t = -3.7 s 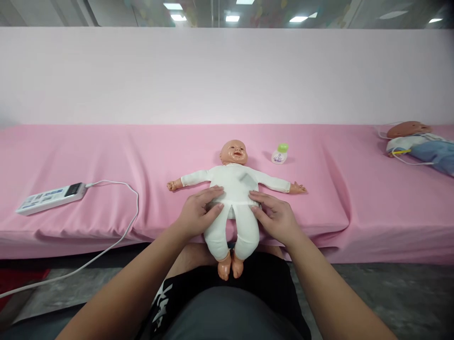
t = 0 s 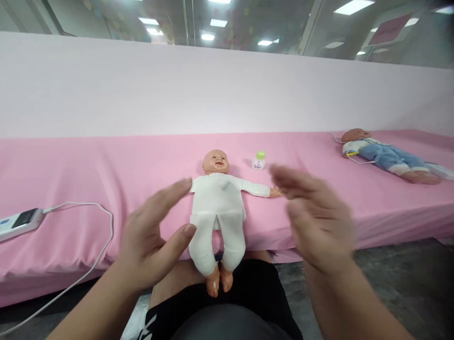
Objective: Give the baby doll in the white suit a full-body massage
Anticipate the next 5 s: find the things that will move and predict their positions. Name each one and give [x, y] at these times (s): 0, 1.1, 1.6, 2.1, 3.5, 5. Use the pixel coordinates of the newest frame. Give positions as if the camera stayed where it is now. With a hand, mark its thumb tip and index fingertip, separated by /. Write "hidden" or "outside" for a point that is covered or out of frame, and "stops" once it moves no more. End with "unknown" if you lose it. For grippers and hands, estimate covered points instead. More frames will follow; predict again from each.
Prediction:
left hand: [189, 227]/[186, 187] [204, 218]/[211, 202] [199, 215]/[204, 200] [188, 211]/[194, 196] [214, 219]/[227, 202] [204, 189]/[204, 180]
right hand: [286, 206]/[282, 168] [230, 220]/[223, 199] [234, 217]/[228, 198] [250, 207]/[243, 193] [229, 189]/[226, 176] [228, 188]/[229, 178]

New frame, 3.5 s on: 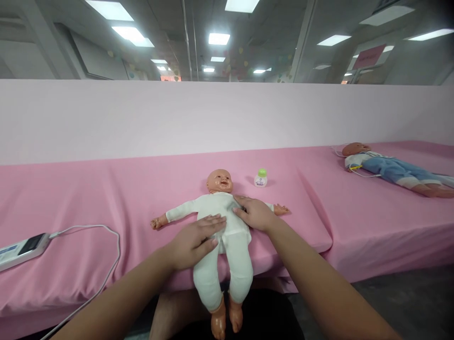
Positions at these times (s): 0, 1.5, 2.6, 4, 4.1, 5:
left hand: [219, 243]/[232, 224] [208, 210]/[209, 200] [212, 206]/[212, 196] [218, 235]/[227, 221] [219, 222]/[225, 209] [211, 205]/[211, 194]
right hand: [234, 209]/[230, 196] [233, 208]/[233, 197] [236, 219]/[231, 202] [230, 208]/[231, 195] [230, 208]/[232, 194] [222, 262]/[208, 242]

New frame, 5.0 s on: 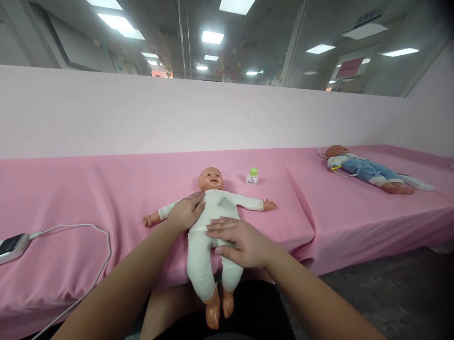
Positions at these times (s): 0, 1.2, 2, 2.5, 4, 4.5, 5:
left hand: [205, 202]/[205, 192] [157, 219]/[156, 219] [157, 206]/[155, 204] [156, 203]/[156, 201] [161, 207]/[156, 202] stops
right hand: [215, 255]/[202, 237] [265, 210]/[261, 201] [266, 197]/[266, 197] [260, 194]/[258, 196] [259, 201]/[260, 197] [261, 196]/[259, 195] [256, 203]/[257, 201]

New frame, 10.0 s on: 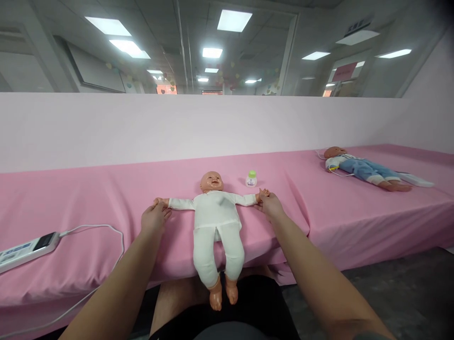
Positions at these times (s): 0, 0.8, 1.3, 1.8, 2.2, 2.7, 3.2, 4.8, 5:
left hand: [165, 202]/[164, 204] [206, 215]/[211, 214] unknown
right hand: [259, 190]/[260, 193] [229, 215]/[217, 215] [257, 193]/[260, 191] [245, 191]/[247, 184] [229, 215]/[217, 212] [258, 194]/[259, 195] unknown

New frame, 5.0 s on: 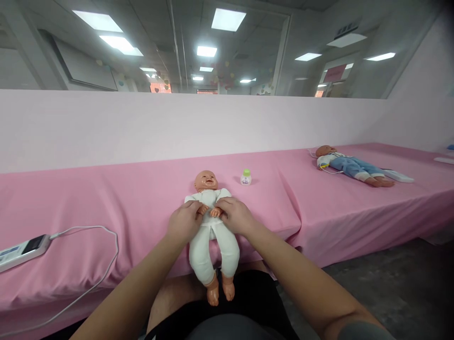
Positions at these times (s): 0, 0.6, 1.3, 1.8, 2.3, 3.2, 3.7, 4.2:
left hand: [201, 211]/[203, 209] [159, 203]/[158, 203] [199, 207]/[198, 202] [187, 201]/[184, 199] [159, 204]/[158, 204] [198, 207]/[198, 204] [156, 204]/[156, 204] unknown
right hand: [225, 213]/[213, 210] [252, 193]/[255, 191] [224, 208]/[219, 200] [230, 198]/[231, 195] [251, 196]/[254, 193] [224, 210]/[220, 205] [253, 195]/[256, 193] [248, 193]/[253, 188]

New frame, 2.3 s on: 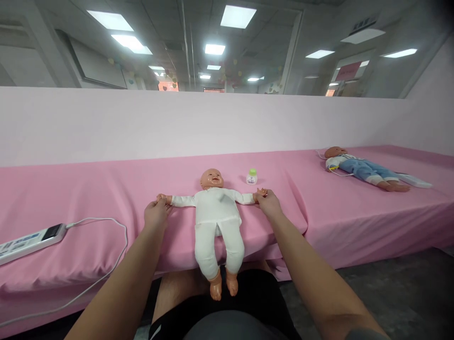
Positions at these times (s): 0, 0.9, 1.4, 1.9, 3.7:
left hand: [166, 199]/[165, 199] [204, 204]/[204, 201] [164, 199]/[163, 199] unknown
right hand: [257, 195]/[260, 193] [230, 208]/[226, 202] [258, 194]/[262, 193] [254, 192]/[259, 187] [255, 189]/[255, 191]

